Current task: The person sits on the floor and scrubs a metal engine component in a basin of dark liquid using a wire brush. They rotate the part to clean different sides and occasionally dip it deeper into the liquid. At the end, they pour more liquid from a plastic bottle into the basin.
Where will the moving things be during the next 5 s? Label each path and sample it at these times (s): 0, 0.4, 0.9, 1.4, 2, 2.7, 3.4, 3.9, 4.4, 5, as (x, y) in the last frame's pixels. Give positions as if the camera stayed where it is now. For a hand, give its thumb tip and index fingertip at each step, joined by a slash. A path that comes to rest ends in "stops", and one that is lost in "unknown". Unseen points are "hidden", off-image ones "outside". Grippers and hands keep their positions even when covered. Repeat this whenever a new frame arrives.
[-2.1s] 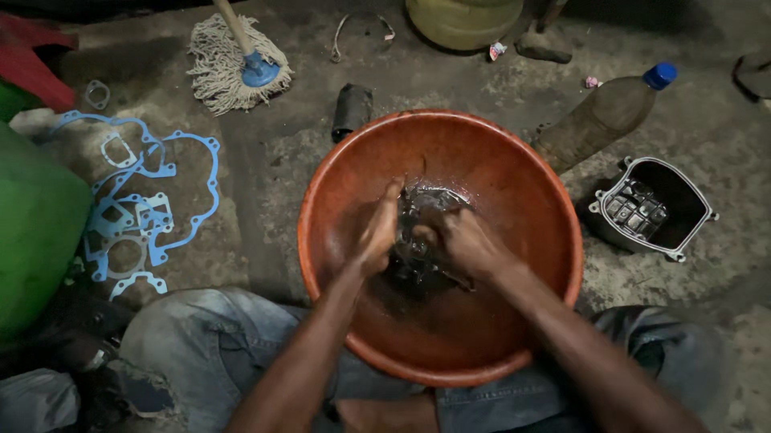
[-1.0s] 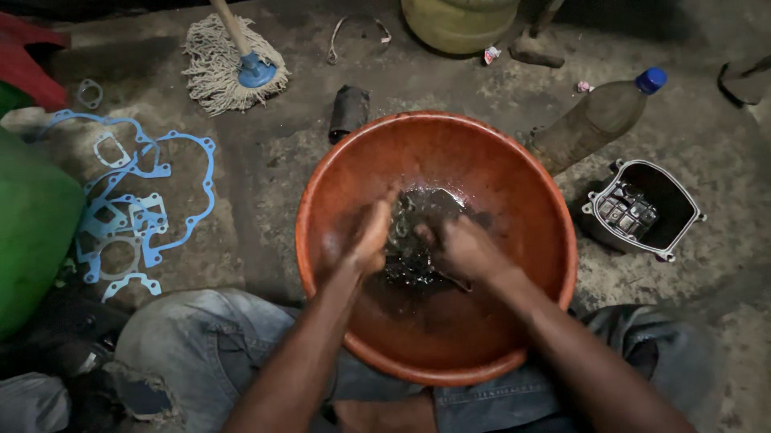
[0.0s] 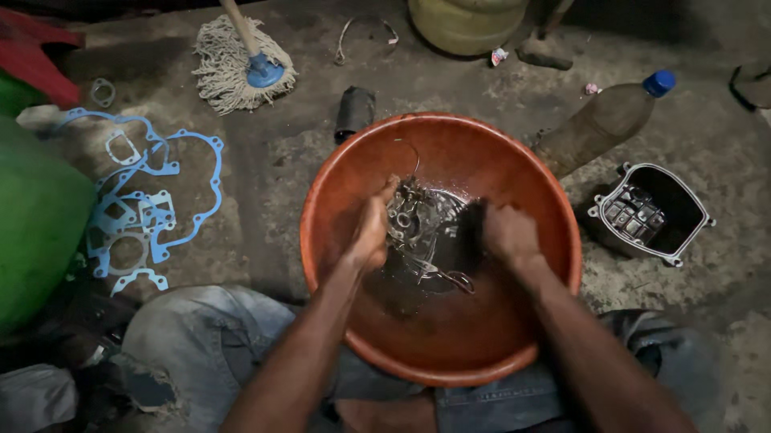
small dark scrubbing brush: (473, 224) (446, 220) (445, 221) (473, 203) (426, 211) (427, 203) (418, 244) (414, 225) (430, 211) (475, 215)
left hand: (391, 182)/(405, 180) (394, 188)/(409, 199) (390, 187)/(409, 201) (387, 186)/(404, 200) (393, 179)/(422, 206) (404, 186)/(403, 188) (393, 183)/(400, 173) (393, 184)/(410, 188) (403, 183)/(422, 203) (402, 175)/(417, 209)
right hand: (481, 225)/(485, 217) (440, 223)/(442, 211) (434, 225)/(435, 216) (468, 208)/(478, 198) (425, 219)/(439, 196) (418, 224)/(441, 212) (416, 236)/(428, 215) (410, 237)/(421, 208) (415, 222)/(422, 202) (471, 214)/(485, 211)

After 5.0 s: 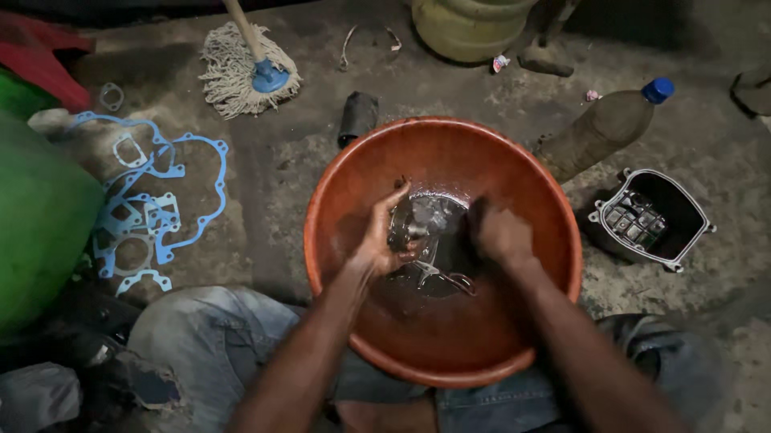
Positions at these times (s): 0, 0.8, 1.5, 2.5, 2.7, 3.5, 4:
small dark scrubbing brush: (477, 218) (432, 212) (426, 242) (429, 251) (419, 245) (430, 239) (440, 213)
left hand: (405, 178)/(419, 211) (416, 202)/(425, 214) (411, 201)/(426, 216) (396, 192)/(415, 197) (394, 193)/(414, 197) (413, 201)/(425, 216) (403, 196)/(421, 215)
right hand: (473, 217)/(487, 214) (424, 211)/(434, 198) (423, 254)/(435, 228) (429, 263)/(420, 233) (426, 268)/(419, 229) (421, 234)/(435, 215) (426, 224)/(439, 226)

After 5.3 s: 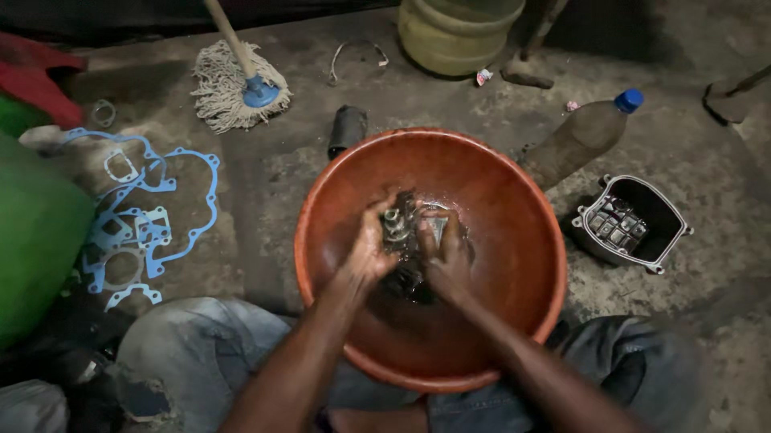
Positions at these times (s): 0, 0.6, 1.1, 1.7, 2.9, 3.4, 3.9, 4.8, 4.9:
metal engine component: (399, 224) (409, 240) (405, 253) (406, 260) (413, 260) (411, 258) (407, 261) (388, 222) (388, 221)
small dark scrubbing brush: (434, 226) (443, 215) (434, 227) (419, 234) (434, 221) (426, 229) (420, 231) (428, 275) (428, 266)
scissors with reddish handles: hidden (435, 283) (435, 283) (435, 283) (435, 283) (435, 283) (435, 283) (451, 234) (453, 229)
left hand: (387, 200)/(409, 201) (406, 210)/(421, 214) (411, 214)/(424, 213) (394, 203)/(410, 211) (394, 203)/(421, 217) (392, 206)/(416, 215) (395, 203)/(418, 217) (364, 178)/(393, 188) (364, 179)/(392, 186)
right hand: (428, 218)/(431, 222) (434, 219)/(442, 221) (428, 221)/(436, 212) (408, 235)/(411, 217) (416, 228)/(411, 211) (413, 233)/(408, 223) (412, 228)/(408, 217) (424, 286)/(413, 261) (426, 277)/(416, 258)

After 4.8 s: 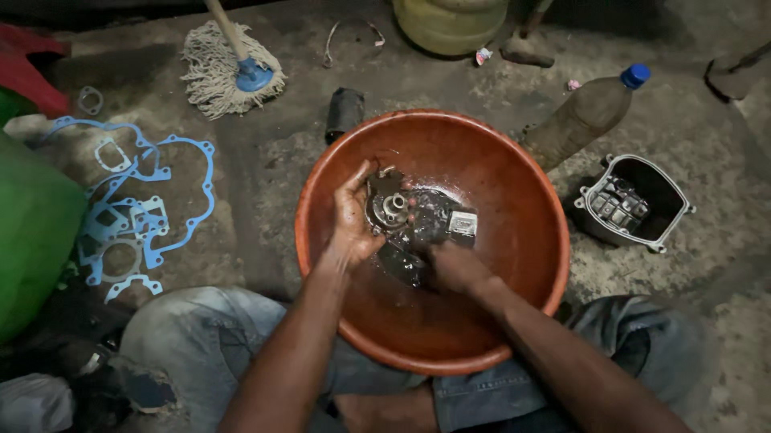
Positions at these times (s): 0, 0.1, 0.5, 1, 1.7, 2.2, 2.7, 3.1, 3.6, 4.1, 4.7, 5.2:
small dark scrubbing brush: (430, 259) (430, 249) (478, 208) (452, 216) (446, 225) (454, 223) (442, 231) (452, 222) (443, 227) (464, 208) (464, 213) (463, 204)
scissors with reddish handles: (454, 220) (455, 214) (463, 187) (446, 206) (440, 204) (438, 212) (446, 212) (445, 201) (440, 213) (464, 198) (433, 283) (433, 283)
left hand: (363, 161)/(394, 170) (363, 161)/(393, 168) (368, 165)/(389, 164) (392, 176)/(407, 177) (395, 186)/(408, 184) (391, 183)/(398, 167) (394, 185)/(404, 176) (385, 183)/(400, 178) (391, 188)/(402, 179) (393, 184)/(408, 174) (380, 177)/(404, 175) (376, 167)/(400, 177)
right hand: (427, 269)/(415, 244) (429, 260)/(418, 241) (447, 211)/(451, 197) (431, 211)/(436, 201) (428, 220)/(426, 210) (433, 227)/(434, 216) (438, 238)/(436, 228) (443, 231)/(441, 215) (430, 231)/(424, 219) (449, 212)/(455, 211) (458, 223)/(469, 203) (463, 222)/(459, 201)

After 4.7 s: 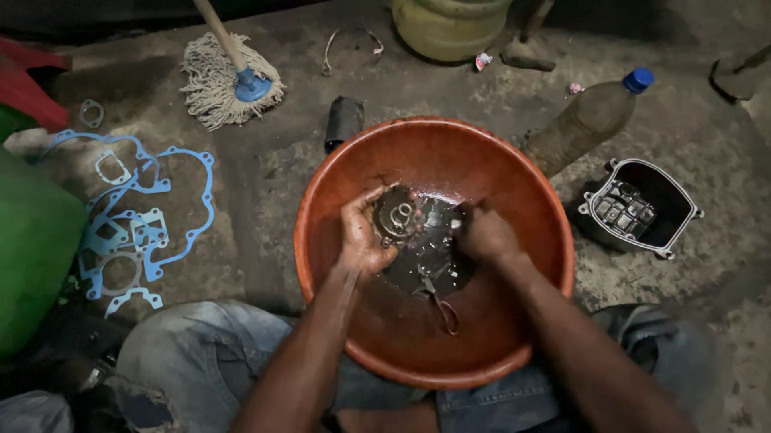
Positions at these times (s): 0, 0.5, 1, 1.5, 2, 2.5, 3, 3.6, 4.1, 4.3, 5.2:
metal engine component: (398, 215) (397, 218) (400, 218) (399, 226) (402, 238) (408, 239) (413, 239) (406, 232) (401, 229) (399, 229) (406, 229)
small dark scrubbing brush: (464, 223) (463, 214) (415, 226) (411, 241) (416, 239) (416, 218) (431, 211) (432, 217) (475, 204) (468, 242) (451, 213)
left hand: (378, 188)/(402, 186) (374, 178)/(399, 187) (385, 187)/(408, 197) (395, 198)/(401, 188) (400, 209)/(400, 195) (396, 199)/(416, 203) (404, 202)/(423, 208) (394, 195)/(417, 208) (386, 196)/(412, 197) (371, 191)/(397, 190) (389, 189)/(404, 201)
right hand: (458, 232)/(469, 212) (463, 232)/(458, 211) (414, 238)/(434, 198) (409, 233)/(429, 197) (424, 238)/(436, 197) (429, 220)/(439, 184) (421, 214)/(430, 190) (419, 222)/(421, 210) (462, 210)/(479, 202) (458, 240)/(469, 225) (439, 210)/(452, 215)

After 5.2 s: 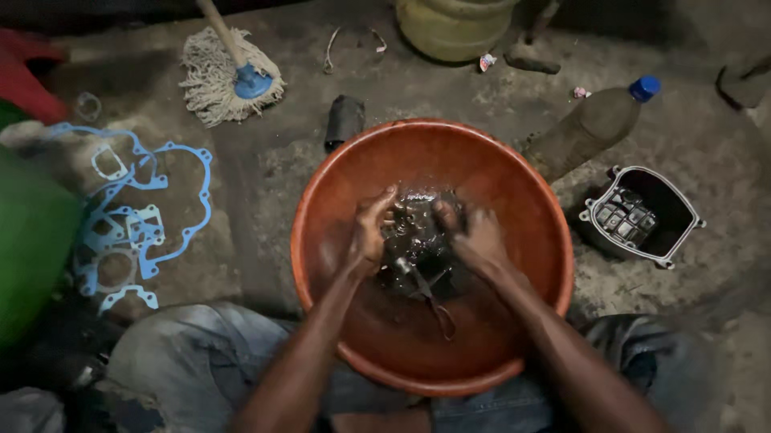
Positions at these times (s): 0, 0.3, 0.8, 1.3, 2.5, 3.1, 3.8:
small dark scrubbing brush: (453, 214) (454, 209) (440, 214) (451, 225) (427, 215) (419, 245) (447, 216)
left hand: (391, 188)/(406, 200) (394, 191)/(413, 199) (404, 197)/(422, 205) (380, 179)/(417, 196) (387, 187)/(417, 195) (379, 186)/(415, 196) (373, 181)/(409, 191)
right hand: (441, 211)/(453, 215) (446, 214)/(451, 193) (443, 217)/(441, 186) (440, 230)/(448, 223) (419, 221)/(436, 209) (416, 226)/(431, 205) (448, 214)/(452, 201)

